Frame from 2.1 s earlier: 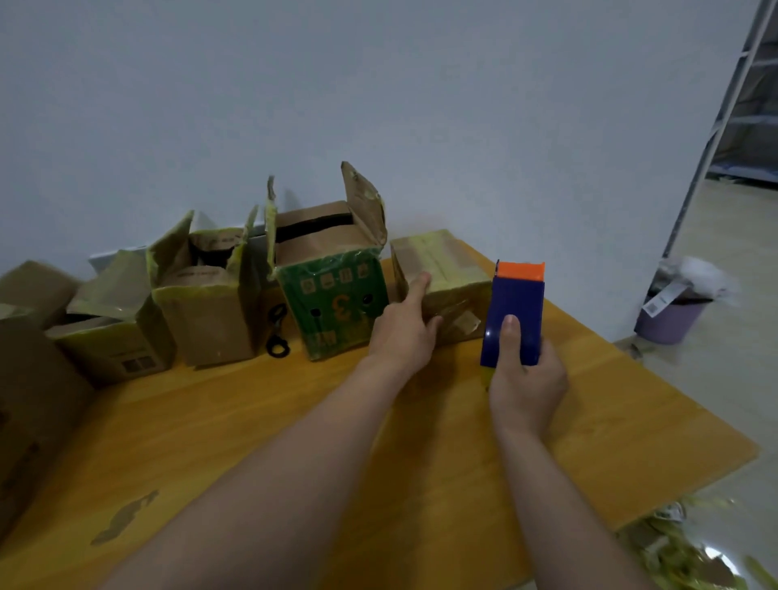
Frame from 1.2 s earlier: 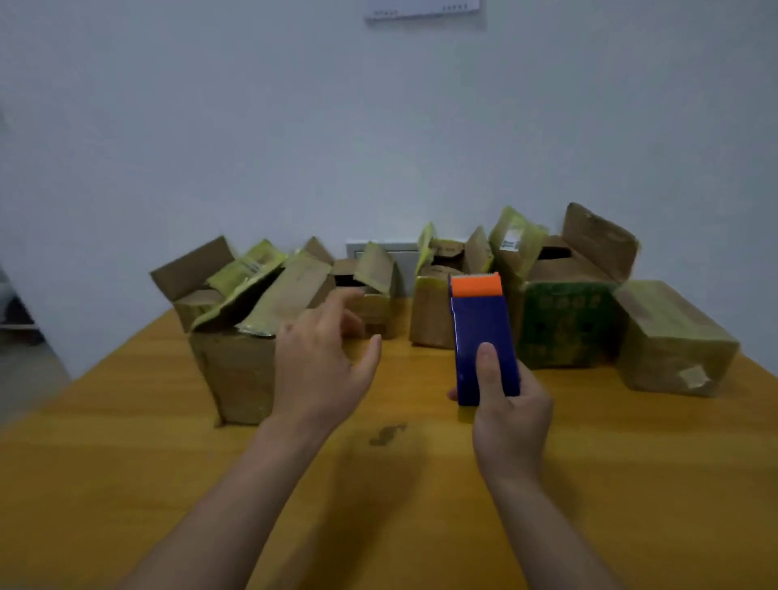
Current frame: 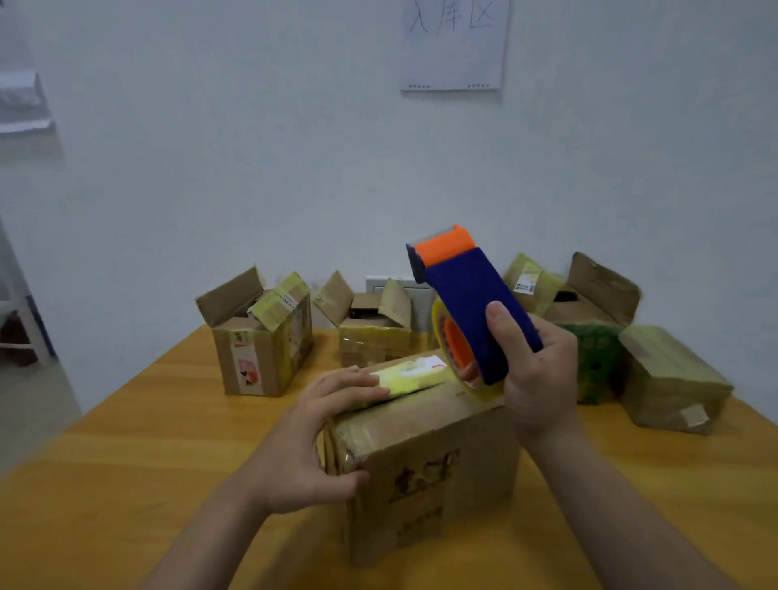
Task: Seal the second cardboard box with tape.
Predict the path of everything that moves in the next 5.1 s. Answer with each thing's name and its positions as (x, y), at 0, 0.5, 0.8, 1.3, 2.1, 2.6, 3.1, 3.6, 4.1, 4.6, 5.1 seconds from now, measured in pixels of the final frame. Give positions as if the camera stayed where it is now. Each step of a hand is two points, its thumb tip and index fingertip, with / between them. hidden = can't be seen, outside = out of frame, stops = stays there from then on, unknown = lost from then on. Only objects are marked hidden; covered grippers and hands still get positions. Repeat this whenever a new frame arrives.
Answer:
blue and orange tape dispenser: (472, 310) (514, 312) (498, 330) (499, 327) (491, 333) (484, 331) (508, 324) (504, 336) (501, 344) (495, 344) (476, 339)
large brown cardboard box with black lettering: (419, 450) (467, 443) (470, 429) (471, 404) (471, 404) (471, 404) (471, 404) (471, 404) (471, 404) (471, 404) (461, 409)
left hand: (373, 469)/(388, 385) (399, 426)/(442, 391) (453, 402)/(450, 352) (407, 332)/(421, 325) (408, 332)/(415, 345) (399, 353)/(404, 353) (372, 346)/(369, 351) (363, 369)/(358, 373) (366, 395)/(363, 398) (382, 382)/(372, 357) (403, 404)/(395, 358)
right hand: (498, 304)/(468, 327) (542, 292)/(520, 315) (519, 294)/(498, 330) (514, 298)/(511, 335) (503, 305)/(502, 336) (499, 297)/(492, 330) (509, 289)/(510, 317) (502, 304)/(513, 332) (492, 310)/(501, 343) (481, 314)/(488, 343) (462, 304)/(477, 333)

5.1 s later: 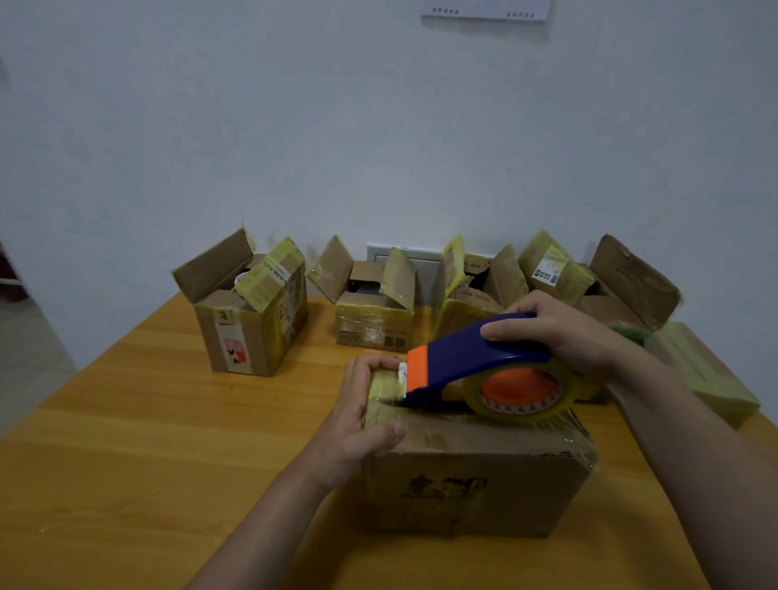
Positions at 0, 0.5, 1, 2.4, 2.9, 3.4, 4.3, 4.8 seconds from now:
blue and orange tape dispenser: (496, 364) (457, 362) (560, 367) (601, 392) (621, 403) (590, 401) (599, 414) (594, 424)
large brown cardboard box with black lettering: (472, 451) (427, 443) (431, 442) (437, 439) (438, 439) (419, 428) (409, 427) (409, 427)
left hand: (403, 429)/(397, 364) (359, 408)/(360, 353) (352, 406)/(368, 353) (531, 464)/(478, 343) (515, 476)/(476, 346) (531, 461)/(480, 340) (511, 456)/(471, 338) (509, 453)/(470, 339)
right hand: (483, 323)/(497, 352) (463, 324)/(460, 349) (565, 324)/(573, 357) (598, 350)/(620, 386) (622, 361)/(638, 394) (591, 357)/(615, 394) (610, 379)/(623, 413) (615, 395)/(598, 425)

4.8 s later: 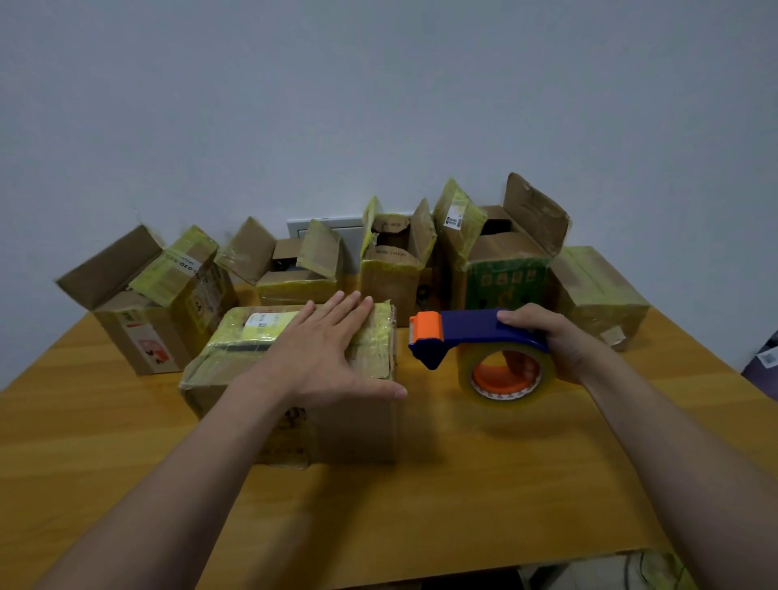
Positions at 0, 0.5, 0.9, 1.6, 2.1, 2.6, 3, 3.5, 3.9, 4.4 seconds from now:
blue and orange tape dispenser: (486, 348) (481, 350) (478, 337) (499, 367) (476, 332) (419, 254) (360, 267) (341, 276) (358, 273) (396, 268)
large brown cardboard box with black lettering: (295, 383) (297, 383) (297, 383) (299, 386) (300, 383) (289, 378) (283, 381) (278, 385) (285, 383) (268, 374)
left hand: (400, 388)/(374, 293) (401, 386)/(374, 292) (403, 388)/(374, 293) (410, 382)/(398, 294) (425, 382)/(405, 366) (375, 395)/(366, 318) (352, 395)/(347, 346) (250, 371)/(244, 340) (250, 355)/(228, 317) (377, 354)/(350, 306)
right hand: (498, 318)/(492, 349) (484, 321)/(498, 350) (468, 306)/(487, 334) (482, 353)/(513, 368) (482, 308)/(482, 343) (439, 243)/(416, 265) (380, 248)/(362, 268) (363, 250)/(350, 264) (388, 253)/(372, 263) (431, 246)/(400, 259)

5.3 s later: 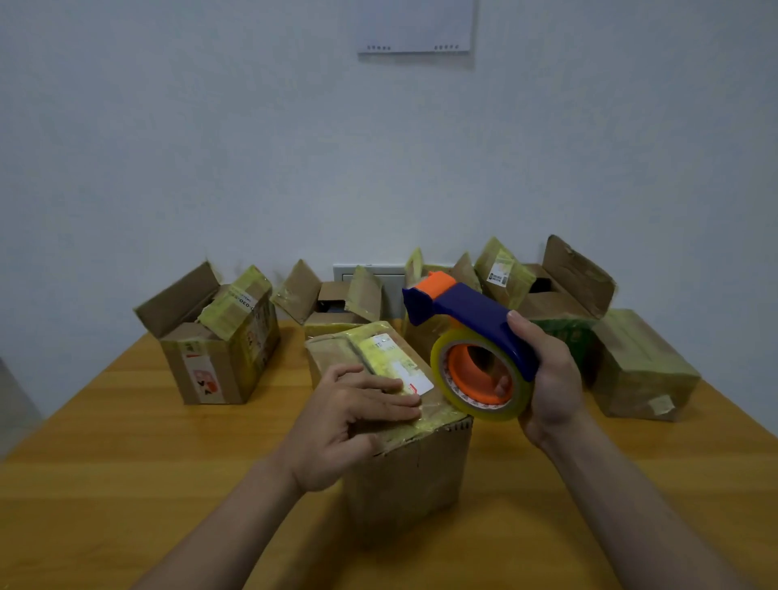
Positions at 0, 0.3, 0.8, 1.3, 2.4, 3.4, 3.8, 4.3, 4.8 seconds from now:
blue and orange tape dispenser: (475, 344) (475, 350) (483, 353) (462, 347) (496, 381) (502, 400) (495, 406) stops
left hand: (388, 430)/(421, 404) (393, 386)/(405, 415) (385, 304)/(399, 336) (372, 317)/(394, 328) (360, 384)/(362, 379) (349, 407)/(350, 416) (348, 414)/(344, 424) (349, 361)/(360, 350) (404, 375)/(404, 347)
right hand: (511, 315)/(478, 326) (509, 317)/(475, 330) (512, 325)/(489, 353) (494, 319)/(475, 343) (507, 337)/(521, 378) (494, 368)/(497, 390) (489, 374)/(491, 393) (488, 373)/(490, 396) (489, 375)/(500, 402)

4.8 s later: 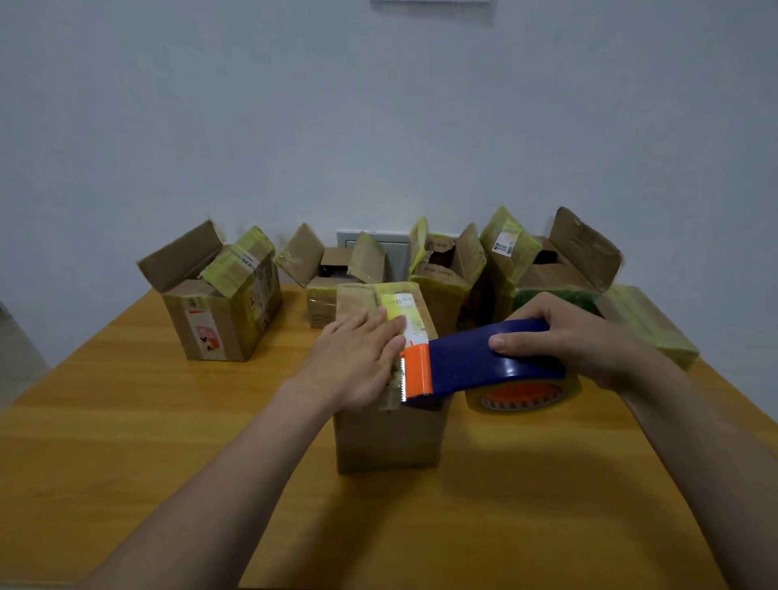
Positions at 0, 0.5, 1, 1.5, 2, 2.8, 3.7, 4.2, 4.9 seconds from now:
blue and orange tape dispenser: (490, 364) (528, 369) (532, 372) (532, 361) (536, 385) (508, 303) (426, 292) (455, 289) (471, 316)
left hand: (403, 336)/(404, 310) (403, 343)/(403, 312) (427, 342)/(432, 309) (435, 345)/(436, 312) (438, 345)/(436, 314) (440, 396)/(426, 329) (341, 363)/(364, 358) (408, 393)/(415, 363) (451, 389)/(408, 342)
right hand: (487, 333)/(497, 361) (526, 339)/(543, 369) (537, 341)/(553, 371) (512, 345)/(532, 355) (497, 367)/(544, 364) (524, 283)/(514, 319) (464, 282)/(437, 284) (496, 283)/(468, 285) (501, 307)/(476, 311)

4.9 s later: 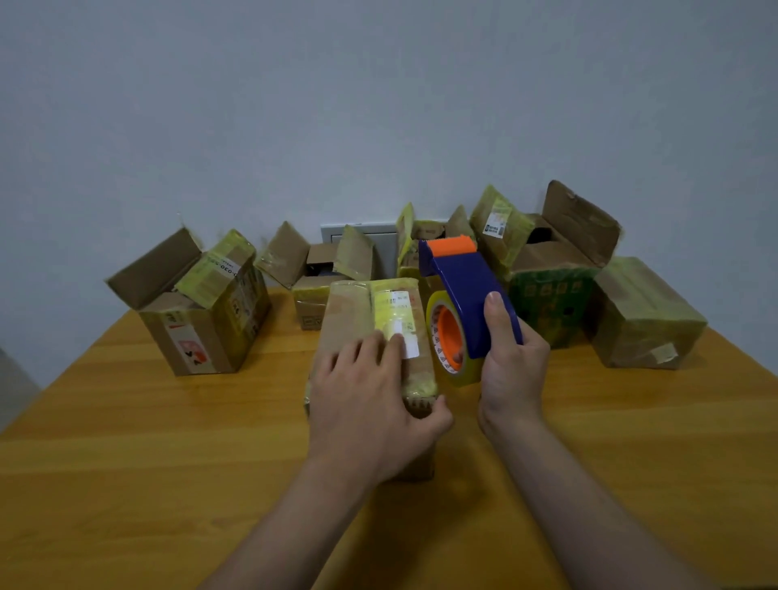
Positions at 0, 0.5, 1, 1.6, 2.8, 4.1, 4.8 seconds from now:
blue and orange tape dispenser: (463, 308) (463, 313) (453, 321) (440, 336) (490, 367) (449, 449) (435, 449)
large brown cardboard box with black lettering: (373, 376) (363, 380) (366, 375) (336, 366) (344, 371) (373, 342) (373, 342)
left hand: (448, 388)/(399, 340) (435, 384)/(395, 363) (295, 358)/(314, 336) (418, 368)/(391, 345) (438, 379)/(412, 355) (364, 387)/(384, 382) (348, 445)/(363, 411)
right hand: (494, 296)/(469, 301) (492, 302)/(466, 306) (477, 317)/(454, 319) (468, 331)/(447, 331) (518, 362)/(498, 359) (487, 442)/(497, 478) (467, 429)/(477, 461)

